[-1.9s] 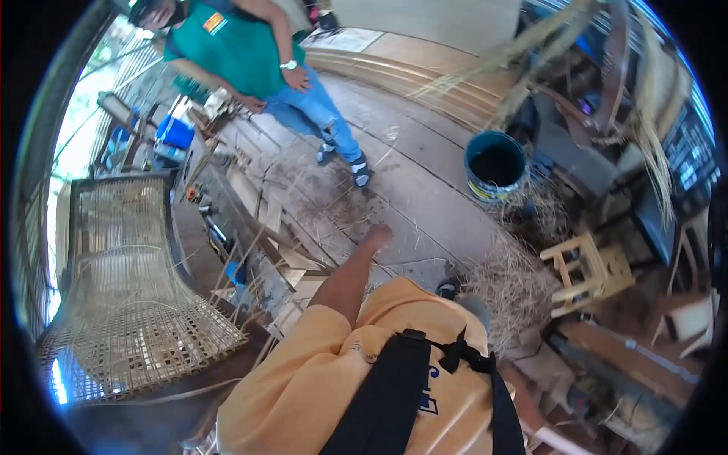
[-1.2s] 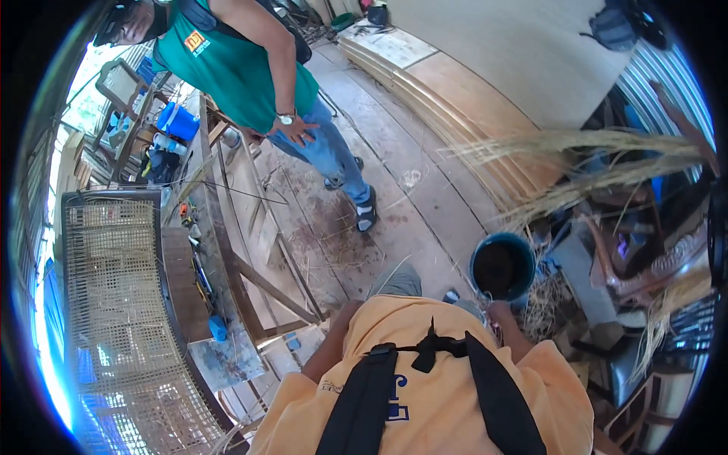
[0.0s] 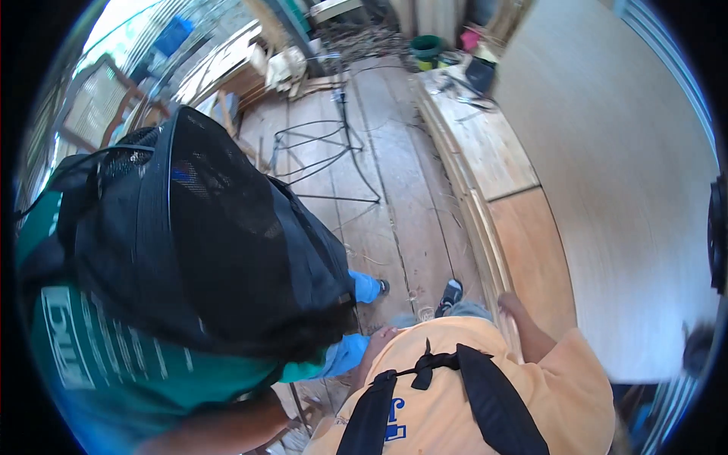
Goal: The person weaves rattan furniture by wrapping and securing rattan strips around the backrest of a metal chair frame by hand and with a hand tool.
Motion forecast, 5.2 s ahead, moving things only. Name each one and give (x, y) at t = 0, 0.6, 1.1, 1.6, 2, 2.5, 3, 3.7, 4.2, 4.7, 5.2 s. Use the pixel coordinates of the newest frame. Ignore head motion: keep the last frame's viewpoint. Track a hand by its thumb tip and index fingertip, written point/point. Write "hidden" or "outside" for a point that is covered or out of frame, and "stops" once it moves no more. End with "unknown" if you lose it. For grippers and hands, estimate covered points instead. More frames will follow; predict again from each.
left hand: (394, 329)/(399, 331) (398, 243)/(399, 249) (430, 281)/(430, 292) (471, 238)/(479, 248) (458, 187)/(462, 188) (399, 177)/(400, 186) (447, 190)/(439, 200) (431, 190)/(428, 199) stops
right hand: (496, 302)/(498, 305) (458, 209)/(462, 208) (444, 160)/(445, 167) (457, 139)/(459, 145) (436, 146)/(435, 147) (426, 143)/(419, 141) (411, 138)/(406, 139) (407, 132)/(407, 132) stops

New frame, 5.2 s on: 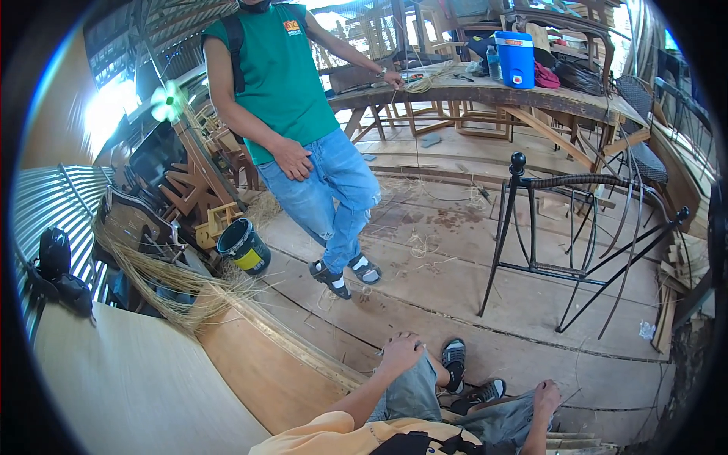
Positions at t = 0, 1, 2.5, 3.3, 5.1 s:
left hand: (421, 347)/(417, 340) (469, 439)/(460, 449) (461, 441)/(475, 443) (474, 439)/(475, 444) (414, 344)/(408, 337)

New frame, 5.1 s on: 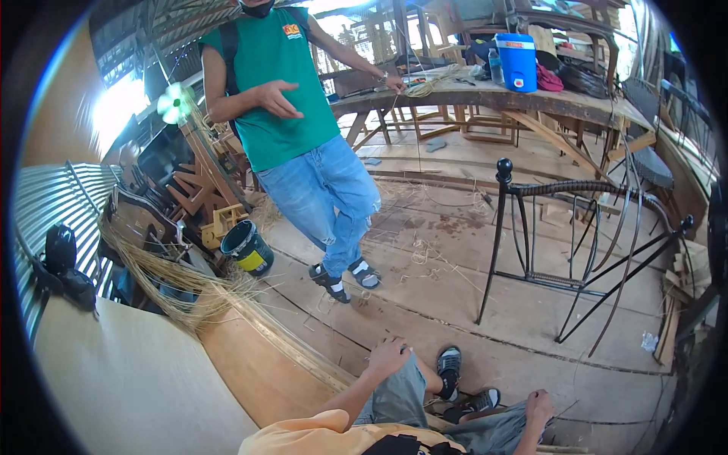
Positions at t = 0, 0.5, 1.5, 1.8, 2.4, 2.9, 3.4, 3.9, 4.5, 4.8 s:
dark-handled knife: outside outside outside outside outside outside outside outside (467, 368) (411, 313)
left hand: (409, 349)/(404, 342) (412, 349)/(406, 341) (411, 348)/(406, 341) (410, 348)/(405, 341) (410, 349)/(406, 341) (395, 334)/(391, 326) (398, 332)/(395, 324) (476, 393)/(477, 384) (473, 341)/(485, 350) (422, 285)/(425, 291)
right hand: (536, 392)/(537, 395) (539, 391)/(540, 393) (539, 391)/(540, 393) (539, 391)/(540, 393) (540, 391)/(541, 393) (577, 410)/(580, 405) outside outside (470, 377)/(477, 363) (597, 273)/(596, 263)

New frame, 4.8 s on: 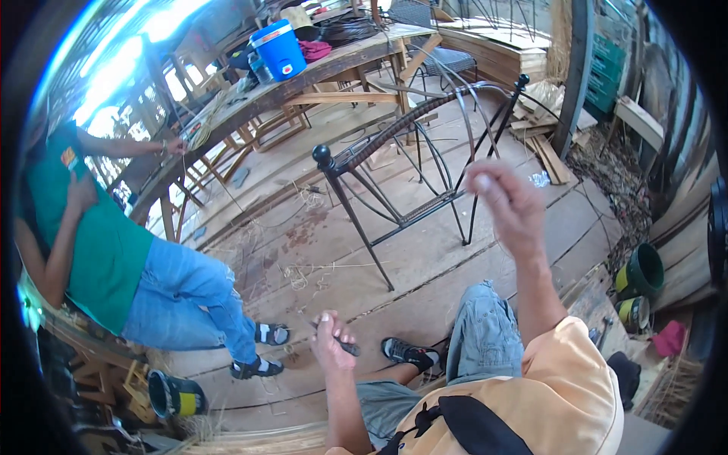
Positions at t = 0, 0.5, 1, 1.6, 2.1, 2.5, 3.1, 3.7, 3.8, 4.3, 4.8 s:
dark-handled knife: (339, 341) (380, 105) (372, 106) (370, 108) (379, 109) (356, 139) (333, 154) (251, 164) (249, 166) (269, 182) (297, 200)
long brown rattan wrapping strip: (441, 71) (441, 71) (400, 53) (386, 48) (395, 58) (394, 93) (382, 126) (305, 135) (300, 139) (301, 127) (338, 157)
left hand: (326, 314)/(333, 316) (404, 116)/(402, 100) (384, 72)/(383, 98) (374, 75)/(377, 102) (374, 76)/(375, 105) (371, 98)/(377, 113) (351, 117)/(356, 144) (245, 141)/(260, 164) (241, 143)/(257, 165) (256, 138)/(265, 142) (307, 173)/(304, 168)
right hand: (475, 184)/(467, 176) (514, 113)/(508, 106) (455, 77)/(452, 92) (448, 119)/(437, 128) (455, 123)/(453, 129) (406, 92)/(404, 87) (385, 126)/(390, 123) (315, 144)/(327, 137) (309, 146)/(319, 140) (339, 128)/(339, 126) (363, 146)/(361, 147)

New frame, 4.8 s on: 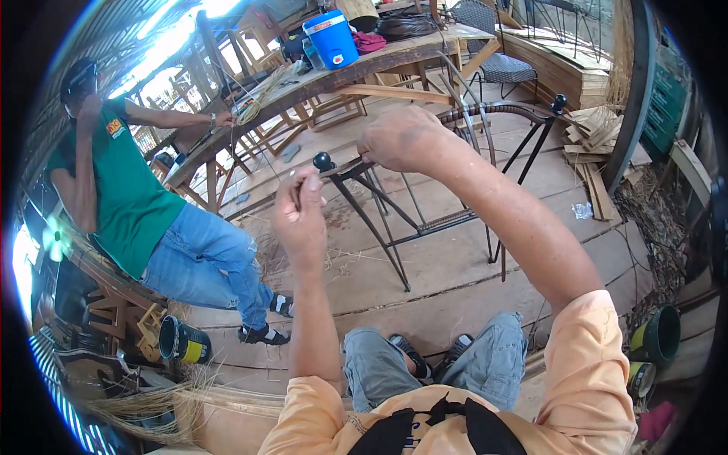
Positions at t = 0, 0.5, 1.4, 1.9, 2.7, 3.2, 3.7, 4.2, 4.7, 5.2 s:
dark-handled knife: (298, 199) (307, 199) (274, 181) (393, 118) (375, 135) (382, 146) hidden hidden hidden hidden
long brown rattan wrapping strip: (339, 164) (333, 158) (298, 145) outside (501, 81) (507, 86) (436, 108) (438, 91) (444, 90) hidden
left hand: (305, 177)/(306, 171) (303, 165)/(310, 167) (238, 144)/(274, 143) (413, 121)/(406, 139) (391, 135)/(388, 147) (395, 137)/(387, 131) (404, 131)/(403, 122) (397, 124)/(388, 118) (406, 126)/(410, 118) (409, 122)/(400, 119)
right hand: (369, 155)/(369, 154) (360, 148)/(362, 146) (321, 142)/(332, 138) outside/(419, 13) outside outside/(445, 14) (423, 76)/(432, 74) (437, 67)/(449, 75) (438, 67)/(449, 72) (444, 68)/(453, 72)

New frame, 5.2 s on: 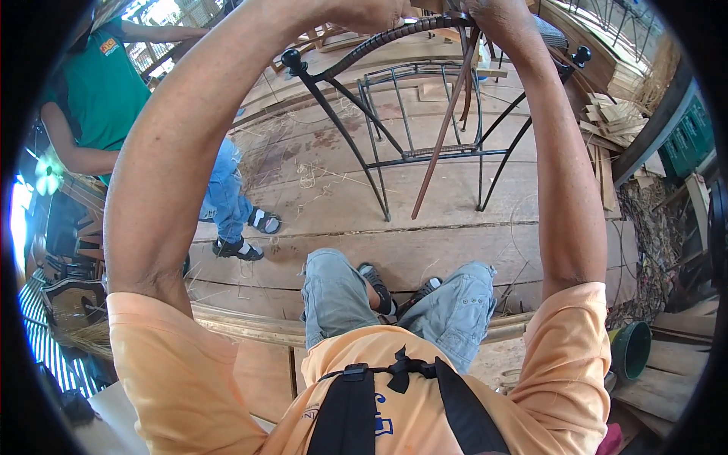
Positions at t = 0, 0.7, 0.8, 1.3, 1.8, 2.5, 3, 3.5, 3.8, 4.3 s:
long brown rattan wrapping strip: hidden hidden hidden hidden hidden hidden (626, 65) (611, 66) stops
left hand: (395, 21)/(390, 22) outside outside (408, 17)/(413, 16) (424, 18)/(417, 26) (421, 20)/(410, 18) (423, 13)/(422, 12) (416, 10)/(404, 17) (419, 11)/(410, 17) (419, 17)/(413, 20)
right hand: outside outside outside outside outside outside outside (446, 5)/(455, 8) (452, 7)/(456, 16) (457, 14)/(453, 4)

